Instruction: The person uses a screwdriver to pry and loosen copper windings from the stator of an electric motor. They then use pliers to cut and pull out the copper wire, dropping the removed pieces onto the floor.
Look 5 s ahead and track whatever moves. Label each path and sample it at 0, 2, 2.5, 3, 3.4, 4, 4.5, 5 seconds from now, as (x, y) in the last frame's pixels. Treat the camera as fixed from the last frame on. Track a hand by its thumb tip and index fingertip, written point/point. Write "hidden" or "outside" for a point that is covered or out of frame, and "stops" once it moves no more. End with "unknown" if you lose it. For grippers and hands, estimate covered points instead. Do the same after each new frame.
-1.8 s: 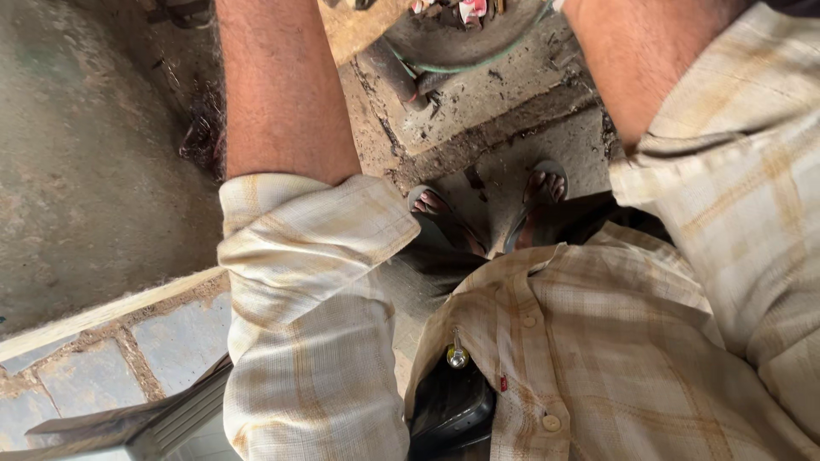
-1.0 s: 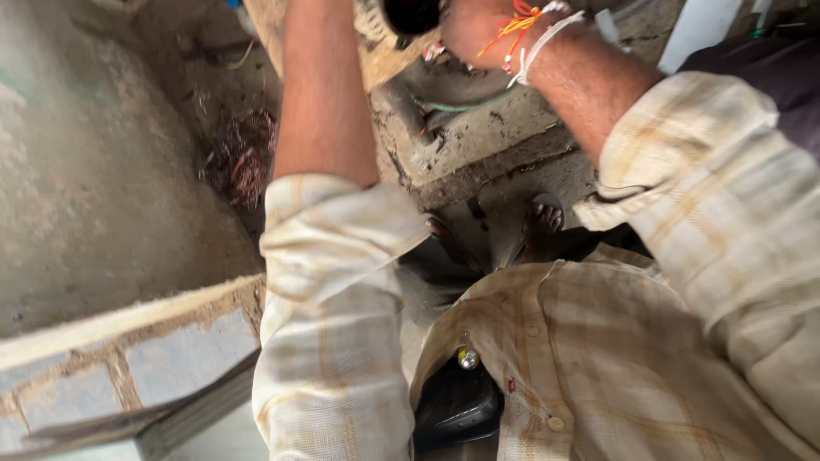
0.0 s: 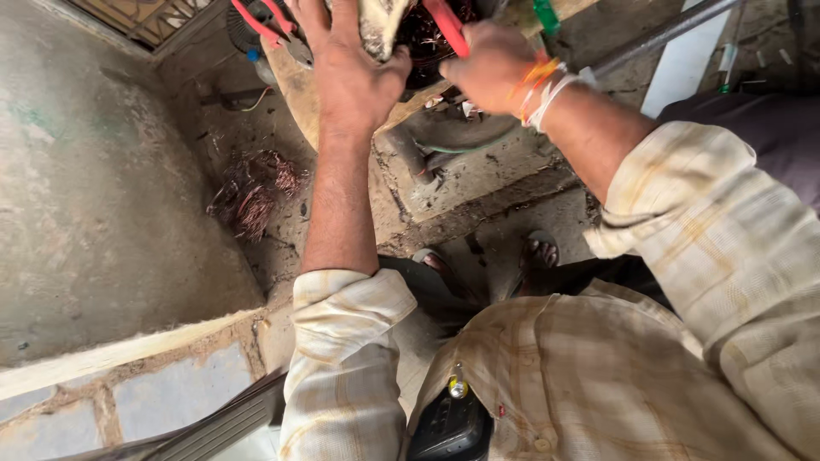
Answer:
red-handled combination pliers: (437, 10) (462, 18) (460, 34) (470, 44) (476, 35) (488, 58) (507, 83) (462, 36)
left hand: (403, 51)/outside (406, 12)/(397, 22) (404, 12)/(389, 15) (412, 22)/(393, 20) (402, 23)/(386, 24) (403, 24)/(379, 17) (401, 26)/outside (400, 33)/outside
right hand: (452, 68)/(469, 61) (468, 34)/(465, 31) (464, 99)/(464, 76) (477, 110)/(478, 56) (479, 85)/(478, 72) (489, 118)/(489, 95) (504, 140)/(511, 126) (481, 52)/(455, 19)

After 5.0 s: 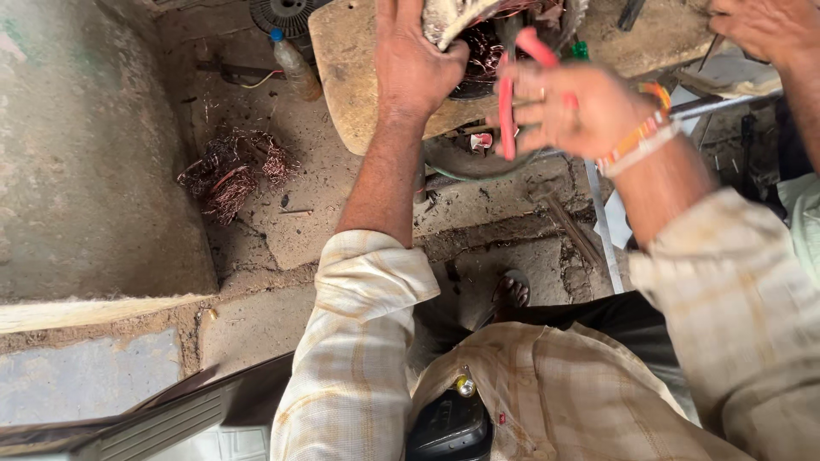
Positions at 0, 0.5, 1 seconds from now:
red-handled combination pliers: (519, 58) (512, 40) (516, 53)
right hand: (538, 74)/(512, 42) (491, 93)/(512, 90) (529, 76)/(515, 77)

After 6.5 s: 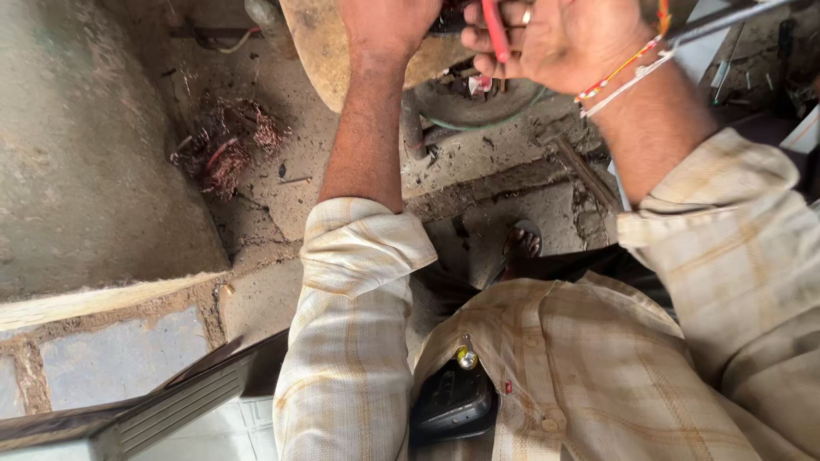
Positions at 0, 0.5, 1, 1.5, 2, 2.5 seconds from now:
red-handled combination pliers: (495, 13) (507, 4) (513, 3) (508, 3) (505, 32) (497, 28)
right hand: outside (507, 76)/(512, 34) (513, 37)/outside (507, 68)/(516, 57) (501, 88)/(512, 68) (494, 104)/(500, 14)

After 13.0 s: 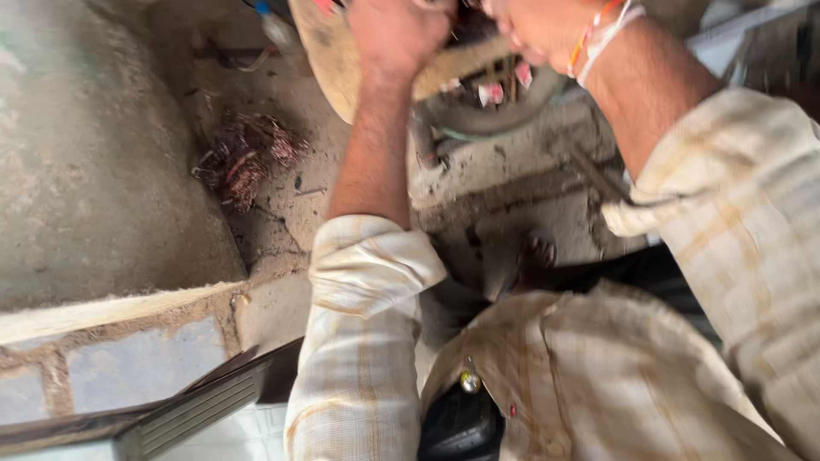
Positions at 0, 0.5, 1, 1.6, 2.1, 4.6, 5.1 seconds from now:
left hand: outside outside (435, 4)/outside (443, 2)/outside outside unknown
right hand: (497, 5)/(505, 30) (482, 13)/(489, 13) outside (470, 31)/(481, 11) outside unknown

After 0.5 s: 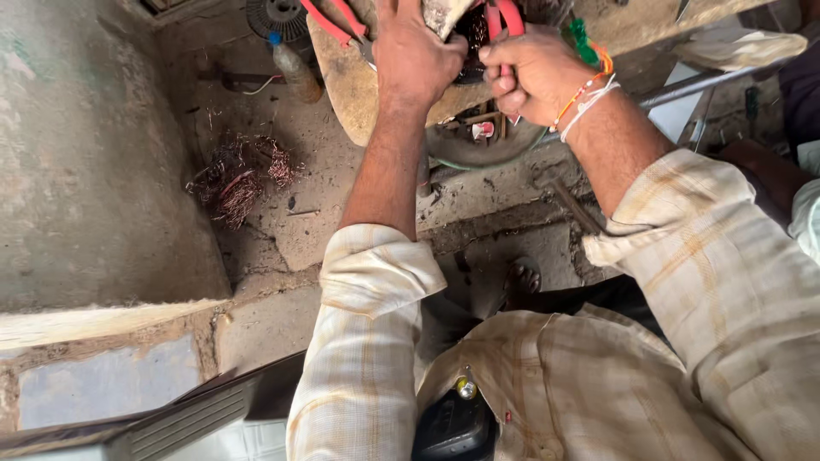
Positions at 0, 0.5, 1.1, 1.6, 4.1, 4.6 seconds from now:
red-handled combination pliers: (502, 18) (495, 29) (495, 34) (504, 15) hidden hidden
right hand: (486, 58)/(491, 59) (509, 2)/(473, 26) (475, 72)/(485, 57) (492, 29)/(488, 34) unknown

